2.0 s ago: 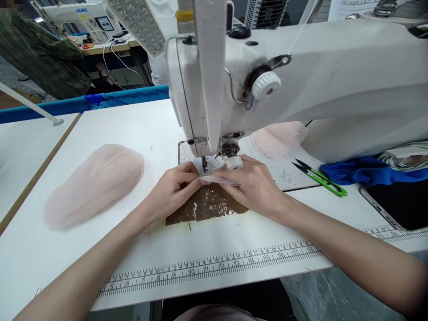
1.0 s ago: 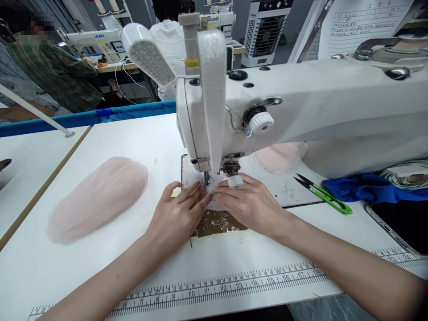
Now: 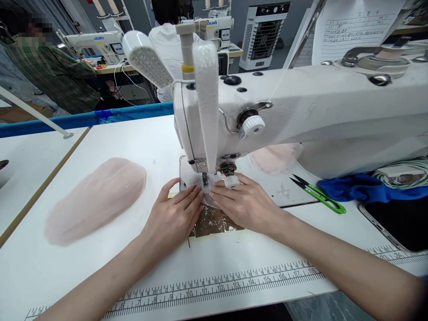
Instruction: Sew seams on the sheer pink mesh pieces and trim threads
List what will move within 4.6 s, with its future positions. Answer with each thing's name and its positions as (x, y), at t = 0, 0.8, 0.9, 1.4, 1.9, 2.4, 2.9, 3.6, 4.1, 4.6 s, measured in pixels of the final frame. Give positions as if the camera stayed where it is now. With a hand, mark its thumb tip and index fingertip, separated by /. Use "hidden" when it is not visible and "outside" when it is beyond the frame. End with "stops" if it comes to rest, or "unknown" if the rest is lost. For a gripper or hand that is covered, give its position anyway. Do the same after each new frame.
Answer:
sheer pink mesh piece: (207, 191) (202, 186) (204, 185) (197, 181) (206, 197) (210, 204) stops
left hand: (202, 203)/(208, 196) (202, 198)/(208, 188) (202, 198)/(208, 189) (202, 200)/(196, 198) (196, 198)/(202, 196) (202, 203)/(208, 191) (209, 208)/(210, 189) (210, 213)/(209, 189) (202, 212)/(206, 208) (203, 214)/(211, 201)
right hand: (218, 197)/(211, 197) (215, 190)/(213, 191) (216, 190)/(214, 191) (225, 196)/(207, 192) (210, 206)/(214, 206) (221, 195)/(215, 191) (218, 193)/(218, 193) (219, 194)/(215, 191) (213, 230)/(209, 200) (221, 209)/(214, 213)

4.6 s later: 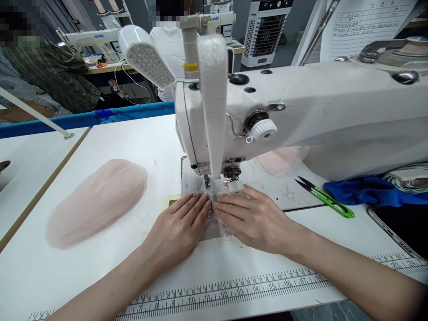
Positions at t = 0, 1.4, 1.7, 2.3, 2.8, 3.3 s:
sheer pink mesh piece: (213, 207) (211, 198) (209, 193) (207, 190) (203, 181) (197, 180)
left hand: (205, 218)/(214, 204) (203, 215)/(211, 201) (204, 212)/(208, 196) (208, 210)/(207, 191) (209, 202)/(205, 181) (203, 202)/(200, 189)
right hand: (224, 214)/(217, 216) (221, 211)/(214, 207) (220, 207)/(214, 204) (214, 203)/(210, 192) (214, 198)/(212, 188) (230, 194)/(214, 189)

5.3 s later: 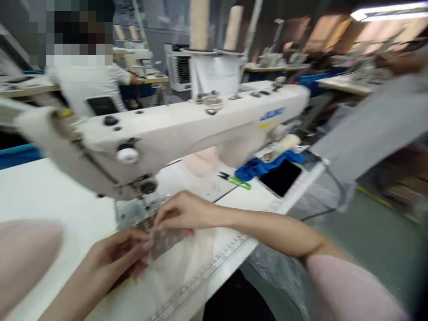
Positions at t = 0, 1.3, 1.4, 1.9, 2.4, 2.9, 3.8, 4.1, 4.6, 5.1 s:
sheer pink mesh piece: (171, 263) (152, 267) (151, 267) (147, 267) (167, 270) (164, 259) (154, 244) (154, 242) (156, 238) (155, 234)
left hand: (147, 242)/(149, 247) (136, 243)/(140, 241) (138, 242)/(138, 241) (135, 244)/(141, 235) (154, 249)/(155, 261) (139, 244)/(151, 233) (141, 234)/(149, 217) (142, 233)/(148, 217) (142, 229)/(147, 215) (141, 227)/(147, 212)
right hand: (155, 233)/(157, 233) (151, 229)/(141, 236) (150, 230)/(143, 235) (157, 245)/(142, 251) (156, 240)/(161, 247) (151, 216)/(153, 219) (154, 221)/(145, 214) (154, 218)/(148, 210) (155, 216)/(151, 210) (155, 212)/(156, 209)

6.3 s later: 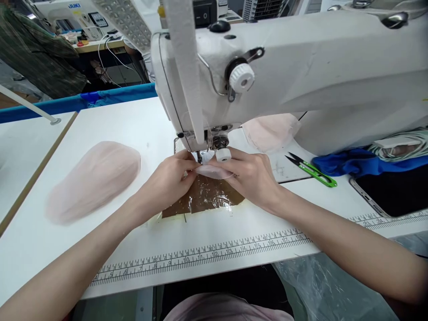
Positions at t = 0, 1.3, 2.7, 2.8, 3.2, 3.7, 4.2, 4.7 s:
sheer pink mesh piece: (211, 169) (209, 167) (208, 167) (207, 167) (207, 169) (209, 169) (210, 185) (206, 183)
left hand: (196, 169)/(204, 175) (194, 162)/(203, 167) (203, 176)/(202, 172) (206, 177)/(202, 170) (198, 174)/(201, 175) (197, 176)/(203, 179) (197, 188)/(204, 184) (196, 189)/(206, 179)
right hand: (215, 163)/(209, 163) (213, 160)/(213, 166) (204, 164)/(207, 165) (204, 165)/(206, 166) (205, 166)/(208, 168) (206, 163)/(207, 167) (212, 182)/(211, 187) (216, 181)/(209, 187)

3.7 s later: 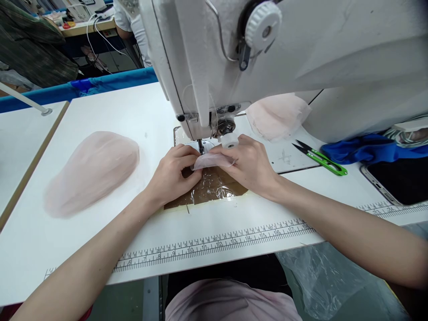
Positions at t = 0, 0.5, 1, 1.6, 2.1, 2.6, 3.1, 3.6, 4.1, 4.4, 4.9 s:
sheer pink mesh piece: (211, 159) (213, 175) (209, 173) (209, 171) (207, 164) (207, 166) (206, 164) (205, 162) (208, 161) (210, 172) (208, 171)
left hand: (199, 166)/(205, 170) (199, 179)/(206, 174) (198, 179)/(208, 169) (199, 174)/(208, 165) (196, 165)/(205, 157) (197, 173)/(205, 164) (196, 169)/(205, 162) (195, 165)/(206, 158) (199, 174)/(203, 160) (191, 164)/(193, 147) (196, 169)/(196, 156)
right hand: (209, 151)/(209, 156) (215, 172)/(214, 178) (220, 171)/(212, 177) (221, 168)/(211, 174) (218, 161)/(210, 164) (217, 164)/(209, 168) (219, 161)/(209, 164) (219, 157)/(210, 162) (205, 177)/(210, 151) (229, 151)/(221, 155) (232, 158)/(217, 160)

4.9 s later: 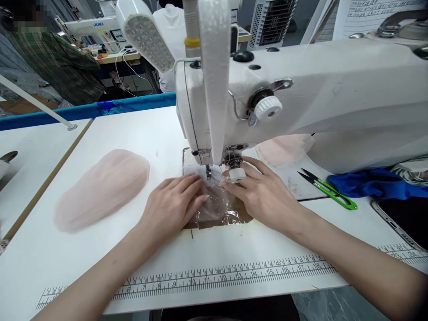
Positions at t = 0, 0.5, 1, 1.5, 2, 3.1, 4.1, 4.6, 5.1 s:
sheer pink mesh piece: (214, 196) (210, 189) (211, 189) (211, 187) (212, 185) (209, 186) (209, 187) (208, 184) (208, 182)
left hand: (203, 194)/(204, 180) (207, 194)/(214, 183) (217, 206)/(213, 182) (219, 206)/(212, 182) (218, 207)/(212, 180) (205, 198)/(212, 185) (206, 198)/(211, 185) (205, 195)/(211, 182) (202, 198)/(210, 186)
right hand: (238, 184)/(224, 185) (226, 204)/(210, 199) (230, 188)/(217, 182) (228, 186)/(216, 180) (228, 188)/(217, 181) (222, 191)/(213, 196) (222, 192)/(215, 197) (222, 189)/(213, 191) (222, 190)/(213, 192)

